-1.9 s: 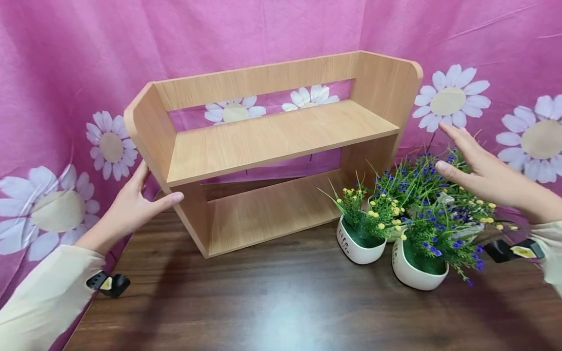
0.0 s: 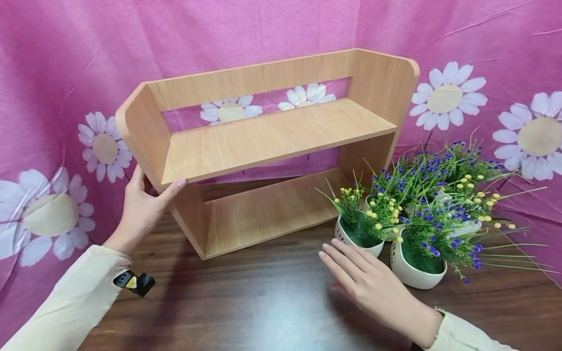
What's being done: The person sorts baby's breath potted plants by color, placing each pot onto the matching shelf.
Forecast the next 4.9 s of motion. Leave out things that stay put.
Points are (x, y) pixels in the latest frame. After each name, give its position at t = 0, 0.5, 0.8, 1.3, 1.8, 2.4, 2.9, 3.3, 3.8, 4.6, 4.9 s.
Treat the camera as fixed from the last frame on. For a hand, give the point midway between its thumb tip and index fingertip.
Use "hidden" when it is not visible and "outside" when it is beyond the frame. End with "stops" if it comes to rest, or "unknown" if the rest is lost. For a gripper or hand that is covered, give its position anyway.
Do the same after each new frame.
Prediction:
yellow flowers in smooth white Life pot: (362, 229) (362, 229) (362, 229) (362, 229) (361, 231) (361, 230) (360, 227) (359, 209) (346, 161) (260, 112) (244, 116)
right hand: (333, 269) (354, 266) (371, 258) (379, 248) (372, 240) (372, 237) (374, 237) (374, 222) (359, 174) (276, 115) (258, 117)

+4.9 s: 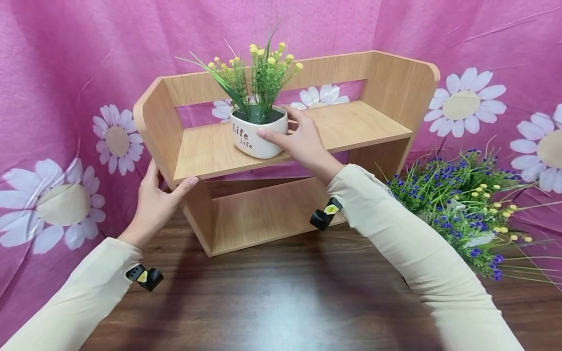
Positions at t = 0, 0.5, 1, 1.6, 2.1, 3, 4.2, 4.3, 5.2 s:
right hand: (272, 116) (272, 116) (267, 118) (269, 121) (281, 123) (330, 134) (508, 211) (510, 219) (506, 269)

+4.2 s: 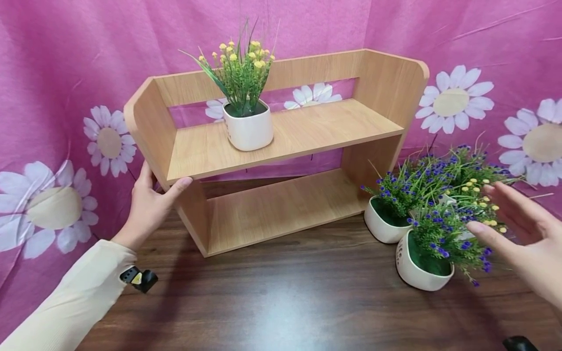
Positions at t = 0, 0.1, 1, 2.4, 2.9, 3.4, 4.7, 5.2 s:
purple flowers in smooth white Life pot: (429, 255) (429, 255) (429, 255) (429, 254) (432, 255) (422, 259) (283, 210) (267, 205)
right hand: (497, 205) (499, 212) (496, 261) (438, 258) (443, 264) (438, 273) (299, 218) (286, 212)

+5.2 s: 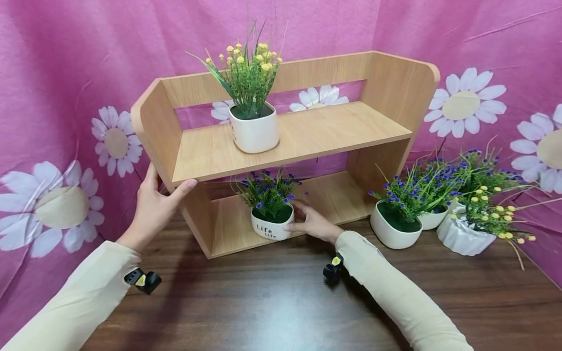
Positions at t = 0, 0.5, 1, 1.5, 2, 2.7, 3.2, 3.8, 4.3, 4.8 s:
purple flowers in smooth white Life pot: (271, 208) (270, 201) (261, 200) (247, 201) stops
right hand: (290, 215) (293, 209) (283, 205) (268, 204) (264, 205) (274, 205) (306, 207) (365, 229) (419, 237) (419, 230)

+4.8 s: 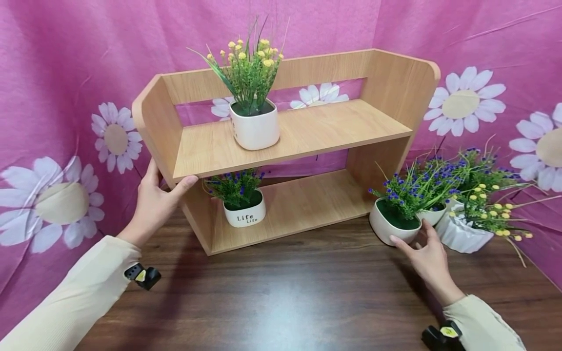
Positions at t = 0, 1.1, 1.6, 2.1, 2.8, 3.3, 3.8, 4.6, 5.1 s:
purple flowers in smooth white Life pot: (242, 198) (242, 198) (242, 198) (242, 198) (242, 198) (242, 198) (242, 198) (242, 198) (228, 199)
purple flowers in smooth white pot: (399, 212) (399, 211) (393, 211) (359, 203) (301, 198) (293, 195) (289, 190) (280, 191) (269, 193)
right hand: (418, 227) (415, 224) (409, 222) (375, 213) (317, 208) (309, 202) (311, 195) (301, 193) (290, 197)

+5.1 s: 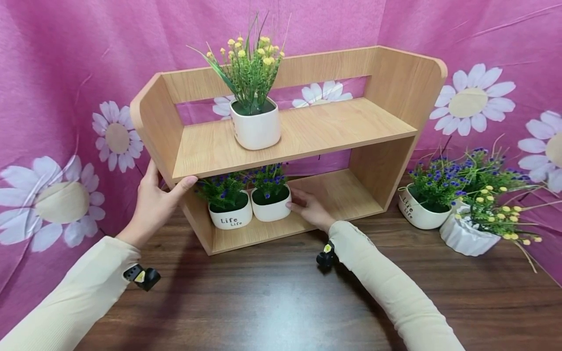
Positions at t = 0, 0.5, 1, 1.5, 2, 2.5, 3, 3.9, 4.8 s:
right hand: (292, 197) (290, 197) (290, 197) (320, 198) (390, 202) (449, 230) (497, 244) (488, 228) (488, 228)

